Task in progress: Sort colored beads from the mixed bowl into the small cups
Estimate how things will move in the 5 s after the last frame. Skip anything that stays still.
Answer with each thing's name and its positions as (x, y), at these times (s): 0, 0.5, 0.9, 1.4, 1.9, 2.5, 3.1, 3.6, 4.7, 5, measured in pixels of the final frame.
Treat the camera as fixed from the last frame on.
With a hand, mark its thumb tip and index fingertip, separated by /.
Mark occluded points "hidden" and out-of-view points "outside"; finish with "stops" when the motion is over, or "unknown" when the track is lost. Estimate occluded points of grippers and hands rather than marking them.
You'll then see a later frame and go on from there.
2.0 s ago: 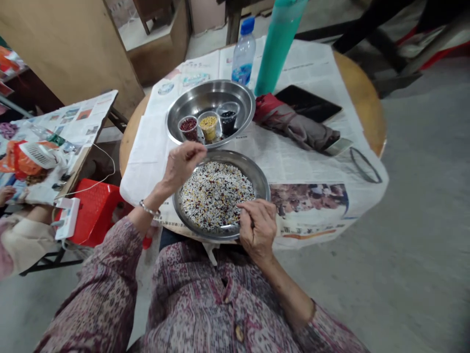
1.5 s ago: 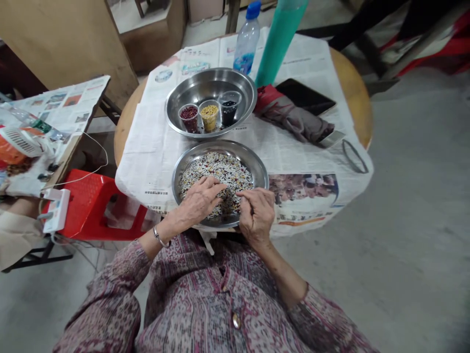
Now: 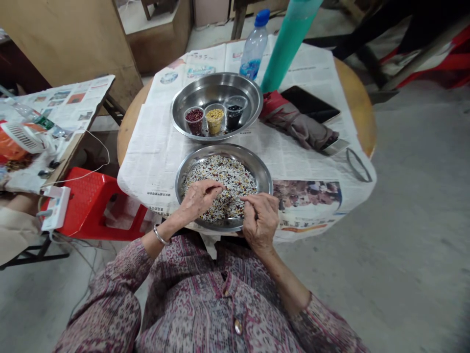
left hand: (222, 190)/(227, 191) (215, 182)/(224, 180) (212, 189)/(218, 190) (195, 129)/(200, 126) (210, 102)/(209, 110) (212, 114)/(215, 111) (196, 130)/(198, 128) (180, 180)/(188, 177) stops
right hand: (248, 204)/(239, 201) (247, 204)/(238, 201) (247, 204)/(238, 201) (247, 204)/(238, 201) (246, 204)/(239, 200) (247, 204)/(239, 200) (248, 204)/(238, 200) (234, 202)/(233, 200) (210, 187)/(209, 188) (211, 179)/(208, 180)

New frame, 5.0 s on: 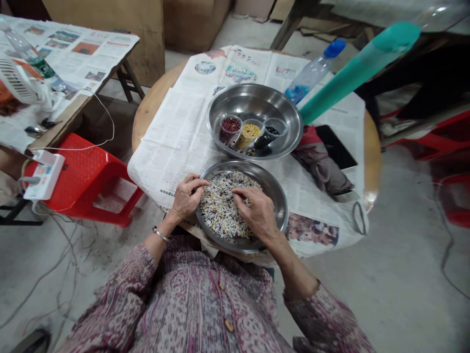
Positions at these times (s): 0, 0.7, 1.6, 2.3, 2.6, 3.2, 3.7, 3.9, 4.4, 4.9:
left hand: (201, 186)/(210, 185) (201, 187)/(210, 187) (201, 185)/(210, 186) (202, 186)/(210, 186) (202, 186)/(210, 186) (201, 186)/(210, 186) (200, 186)/(209, 186) (200, 186)/(209, 186) (201, 186)/(210, 186) (210, 185)/(220, 184)
right hand: (235, 193)/(230, 193) (252, 119)/(247, 120) (215, 214)/(210, 214) (227, 207)/(220, 204) (224, 214)/(219, 215) (224, 213)/(219, 212) (259, 138)/(253, 139) (254, 128)/(249, 125) (241, 131)/(234, 129) (250, 196)/(244, 191)

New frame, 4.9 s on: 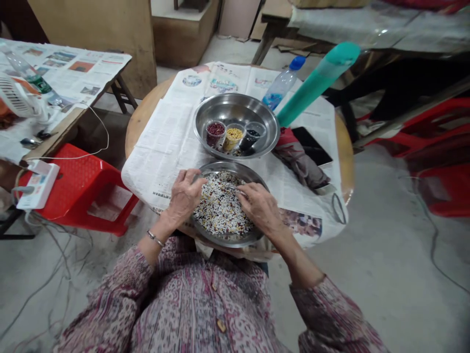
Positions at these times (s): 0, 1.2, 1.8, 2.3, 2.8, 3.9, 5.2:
left hand: (200, 185)/(208, 184) (212, 194)/(216, 196) (213, 179)/(220, 182) (231, 204)/(232, 205) (228, 200)/(228, 203) (215, 127)/(224, 127) (221, 191)/(223, 191)
right hand: (238, 194)/(232, 190) (232, 198)/(227, 198) (239, 172)/(235, 173) (249, 198)/(243, 195) (242, 205)/(234, 201) (243, 200)/(234, 197) (247, 213)/(241, 210)

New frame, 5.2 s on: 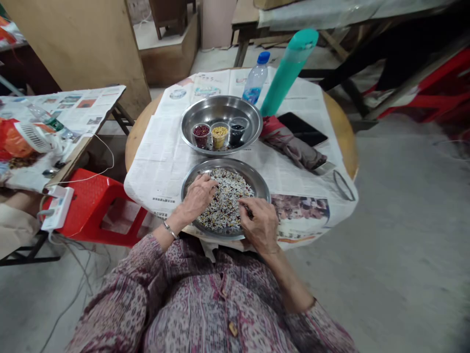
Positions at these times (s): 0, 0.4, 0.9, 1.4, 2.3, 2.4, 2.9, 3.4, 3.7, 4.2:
left hand: (215, 188)/(218, 188) (218, 186)/(220, 189) (212, 194)/(215, 197) (212, 206)/(214, 206) (210, 205)/(212, 209) stops
right hand: (242, 206)/(237, 203) (245, 206)/(239, 205) (235, 207)/(232, 203) (225, 206)/(221, 209) (215, 198)/(211, 200) (217, 198)/(212, 199) (226, 195)/(218, 196) (213, 191)/(207, 192) (218, 193)/(212, 192) (207, 149)/(204, 149)

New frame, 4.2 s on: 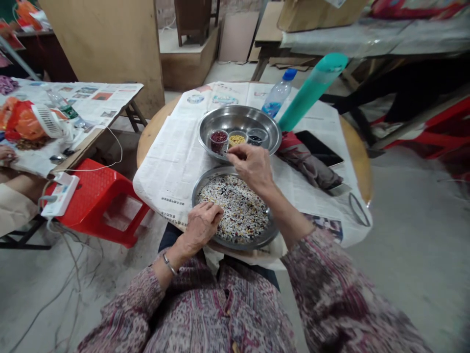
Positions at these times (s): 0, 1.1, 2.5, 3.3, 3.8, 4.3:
pile of mixed beads: (235, 209) (235, 209) (235, 209) (235, 209) (235, 209) (234, 199)
left hand: (221, 213)/(222, 217) (222, 202)/(225, 203) (230, 210)/(234, 213) (236, 210)/(241, 212) (215, 218)/(220, 207) (236, 218)/(241, 220)
right hand: (227, 154)/(223, 153) (238, 215)/(232, 215) (248, 211)/(240, 211) (253, 212)/(244, 202) stops

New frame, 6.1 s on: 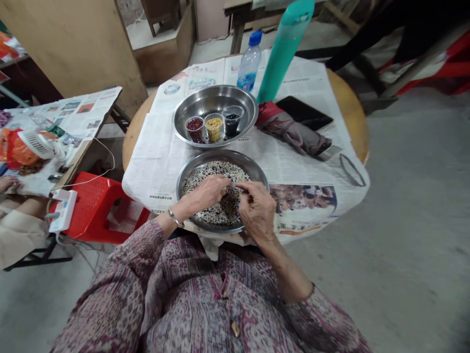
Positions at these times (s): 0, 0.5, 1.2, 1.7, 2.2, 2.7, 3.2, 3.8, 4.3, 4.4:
pile of mixed beads: (216, 190) (218, 192) (216, 186) (220, 191) (216, 189) (215, 193) (219, 194) (213, 195) (208, 196) (209, 195)
left hand: (222, 190)/(228, 190) (207, 203)/(204, 185) (226, 197)/(234, 195) (217, 193)/(216, 166) (229, 201)/(234, 204) (209, 217)/(208, 219) (215, 207)/(218, 182) (213, 196)/(218, 192) (199, 213)/(198, 218) (201, 215)/(200, 221)
right hand: (247, 193)/(233, 186) (246, 193)/(233, 187) (249, 192)/(236, 186) (251, 192)/(237, 185) (251, 192)/(240, 187) (249, 192)/(238, 187) (237, 195)/(230, 183) (223, 195)/(218, 194) (226, 217)/(223, 222) (225, 220)/(222, 226)

